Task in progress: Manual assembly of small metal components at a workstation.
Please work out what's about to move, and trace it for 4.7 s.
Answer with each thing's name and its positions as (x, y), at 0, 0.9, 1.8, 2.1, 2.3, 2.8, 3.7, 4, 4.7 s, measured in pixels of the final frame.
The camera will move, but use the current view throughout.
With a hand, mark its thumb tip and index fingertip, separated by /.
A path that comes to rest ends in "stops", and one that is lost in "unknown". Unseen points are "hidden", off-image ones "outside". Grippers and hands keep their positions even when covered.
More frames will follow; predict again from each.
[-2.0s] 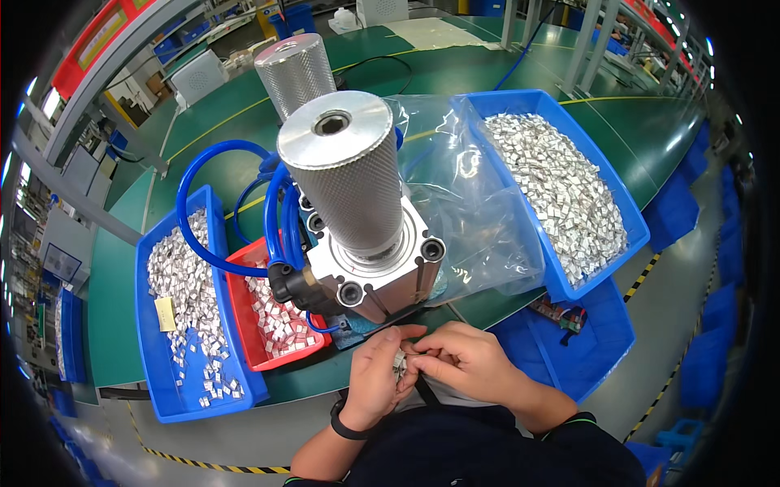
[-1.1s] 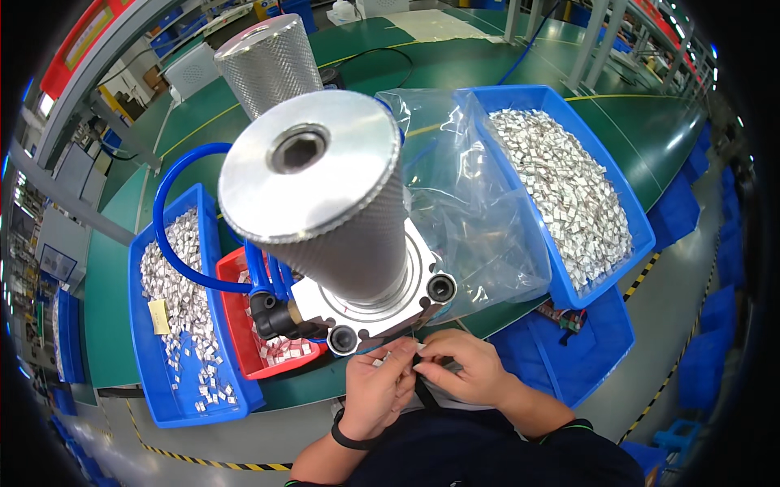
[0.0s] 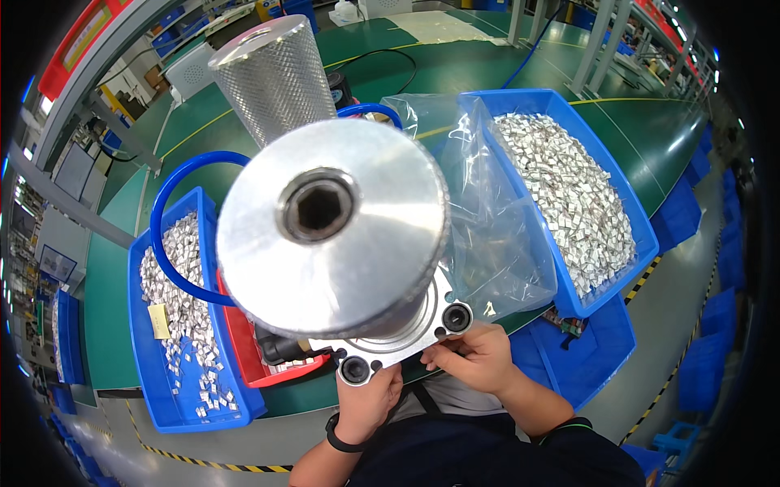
handful of small silver metal parts: hidden hidden (406, 426) (395, 416) (396, 408) (398, 401) (404, 401) (401, 410) (411, 413)
small silver metal clip: hidden hidden (422, 423) (430, 390) (423, 383) (414, 364) (421, 365) (596, 316) hidden
left hand: (389, 350)/(400, 353) (400, 360)/(411, 367) (398, 392)/(431, 394) (386, 385)/(412, 388) (391, 379)/(409, 381) (396, 371)/(410, 375) (400, 369)/(416, 376) (392, 378)/(421, 384) (404, 379)/(431, 379)
right hand: (432, 353)/(428, 341) (460, 390)/(457, 378) (436, 430)/(438, 417) (442, 391)/(434, 381) (439, 390)/(429, 377) (430, 368)/(422, 356) (437, 370)/(430, 362) (592, 343)/(598, 319) (442, 410)/(443, 401)

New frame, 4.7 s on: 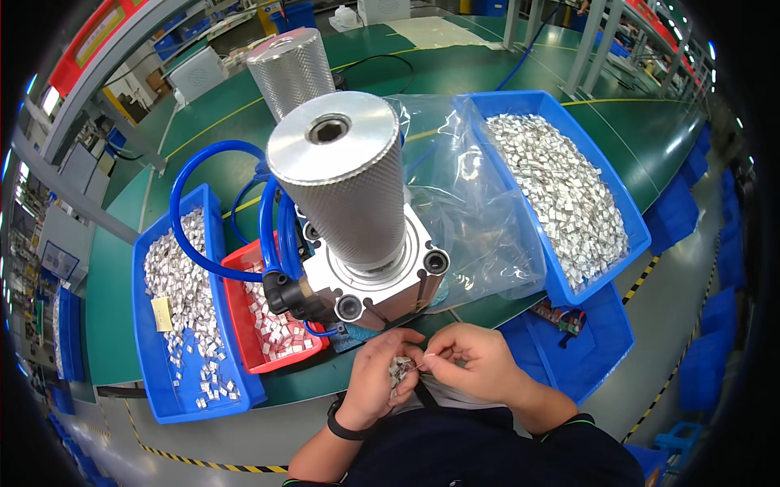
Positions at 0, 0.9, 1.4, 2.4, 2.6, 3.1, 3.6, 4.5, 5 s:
handful of small silver metal parts: (400, 369) (379, 348) (374, 348) hidden hidden (383, 372) (390, 387) (382, 364) (375, 359)
small silver metal clip: hidden (412, 352) (418, 344) hidden hidden (521, 365) hidden hidden hidden
small silver metal clip: hidden hidden hidden hidden hidden hidden hidden (413, 363) (409, 345)
left hand: (392, 333)/(418, 337) (396, 337)/(408, 336) (398, 337)/(409, 341) (384, 321)/(393, 326) (383, 322)/(392, 326) (380, 339)/(400, 347) (382, 350)/(412, 352) (405, 361)/(408, 362) (396, 348)/(405, 348)
right hand: (428, 364)/(429, 355) (425, 355)/(418, 346) (428, 357)/(422, 345) (421, 313)/(410, 304) (419, 312)/(412, 305) (528, 375)/(523, 370) (412, 393)/(407, 382) (437, 354)/(426, 344) (435, 350)/(436, 334)

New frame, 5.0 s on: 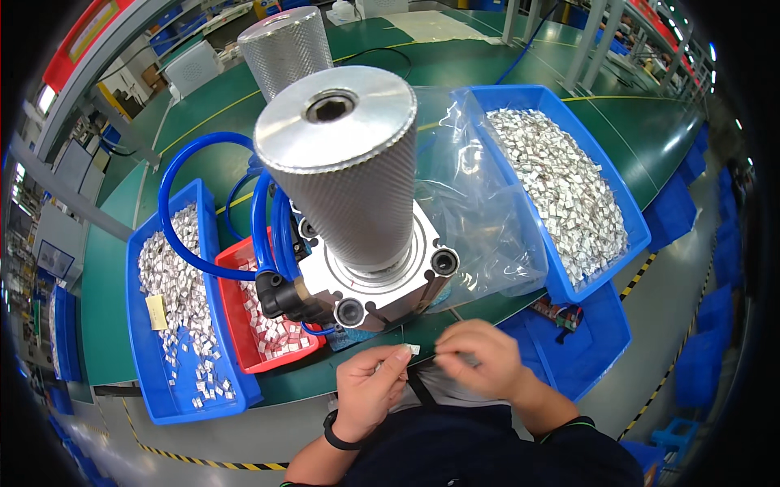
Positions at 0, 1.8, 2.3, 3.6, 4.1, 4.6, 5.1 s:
handful of small silver metal parts: (378, 365) hidden hidden hidden hidden hidden (403, 376)
small silver metal clip: (413, 349) (434, 330) (400, 379) (404, 316) (408, 312) (411, 318) hidden
left hand: (400, 354)/(409, 353) (396, 334)/(408, 336) (386, 350)/(410, 345) (389, 330)/(395, 336) (393, 326)/(399, 334) (395, 328)/(401, 335) (395, 344)/(418, 349)
right hand: (441, 355)/(443, 339) (446, 347)/(439, 337) (410, 391)/(420, 366) (418, 316)/(406, 308) (424, 314)/(411, 303) (426, 320)/(415, 310) (558, 336)/(564, 312)

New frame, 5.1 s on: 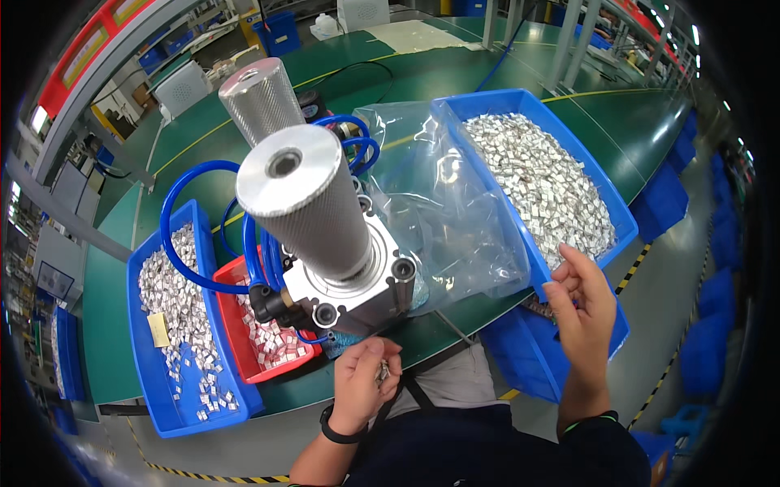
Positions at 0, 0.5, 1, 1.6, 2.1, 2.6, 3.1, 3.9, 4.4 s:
handful of small silver metal parts: (383, 371) (383, 376) (359, 362) hidden hidden hidden hidden (387, 373) hidden
small silver metal clip: hidden hidden (392, 358) (404, 339) (400, 322) hidden hidden hidden hidden
left hand: (374, 343)/(395, 348) (378, 349)/(396, 345) (381, 360)/(383, 362) (391, 338)/(398, 340) (378, 327)/(385, 329) (373, 324)/(379, 327) (376, 322)/(382, 327) (368, 337)/(404, 344) (378, 339)/(398, 335)
right hand: (520, 332)/(524, 309) (397, 371)/(394, 357) (424, 359)/(406, 345) (410, 355)/(408, 340) (412, 329)/(405, 321) (408, 314)/(395, 305) (410, 311)/(399, 304) (485, 336)/(492, 315) (390, 370)/(388, 353)

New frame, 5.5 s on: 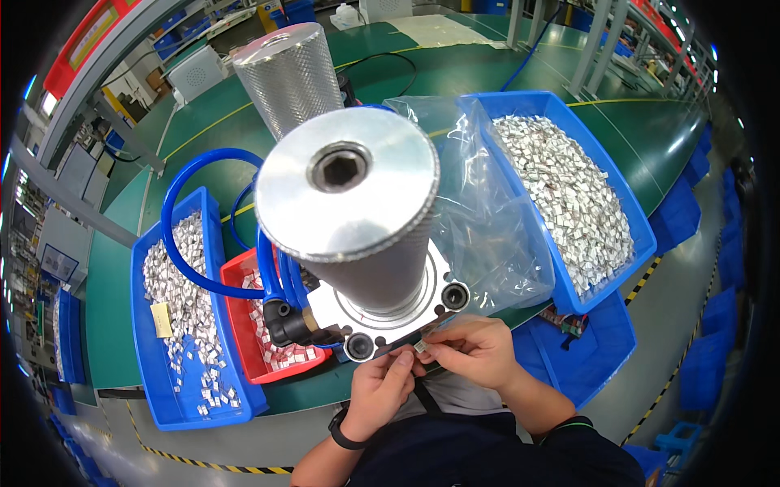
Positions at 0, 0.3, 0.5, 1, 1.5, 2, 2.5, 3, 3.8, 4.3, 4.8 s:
handful of small silver metal parts: hidden hidden hidden hidden (410, 416) (406, 425) (406, 397) hidden hidden hidden (382, 393)
small silver metal clip: hidden hidden hidden hidden hidden hidden (434, 368) (421, 350) (418, 341) (421, 372) (415, 401)
left hand: (404, 355)/(416, 352) (403, 352)/(415, 350) (405, 349)/(417, 348) (410, 350)/(422, 351) (398, 372)/(435, 378) (407, 380)/(435, 373) (407, 364)/(426, 365) (406, 359)/(418, 355) (404, 354)/(416, 352) (403, 364)/(416, 358) (409, 385)/(413, 380)
right hand: (436, 350)/(428, 339) (432, 342)/(424, 330) (433, 339)/(425, 328) (439, 343)/(432, 330) (509, 402)/(512, 384) (424, 415)/(416, 403) (446, 366)/(439, 360) (437, 356)/(428, 344) (435, 347)/(422, 334) (437, 372)/(425, 364) (430, 401)/(417, 394)

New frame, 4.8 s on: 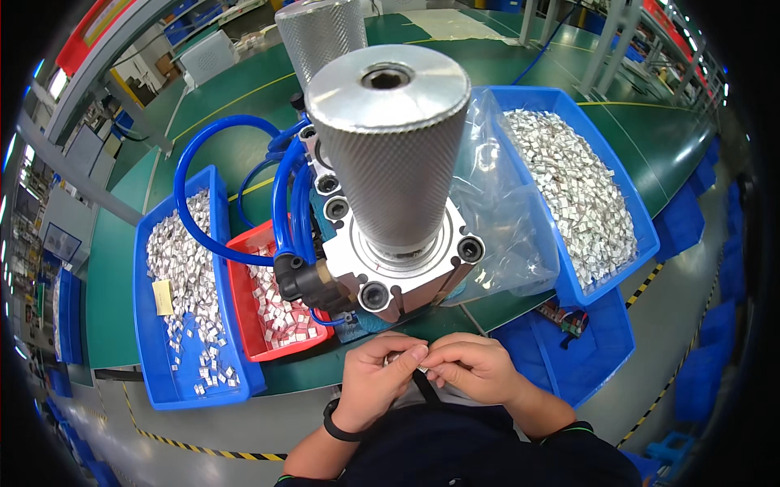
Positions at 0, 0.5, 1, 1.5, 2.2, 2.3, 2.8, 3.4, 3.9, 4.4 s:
handful of small silver metal parts: (390, 358) (382, 365) (470, 394) (451, 405) (395, 351) (397, 347) hidden hidden hidden hidden
small silver metal clip: hidden hidden hidden hidden (439, 329) (441, 332) (432, 352) hidden hidden hidden
left hand: (418, 349)/(421, 346) (417, 354)/(413, 354) (466, 349)/(494, 349) (448, 332)/(481, 345) (418, 342)/(425, 331) (423, 340)/(429, 330) (425, 334)/(434, 332) (403, 316)/(412, 317) (401, 306)/(412, 309) (404, 308)/(418, 312)
right hand: (438, 367)/(425, 360) (434, 373)/(424, 363) (606, 337)/(610, 310) (472, 396)/(470, 383) (445, 335)/(442, 320) (446, 335)/(443, 321) (443, 359)/(438, 348) (451, 314)/(445, 306) (446, 298)/(440, 291) (455, 303)/(449, 296)

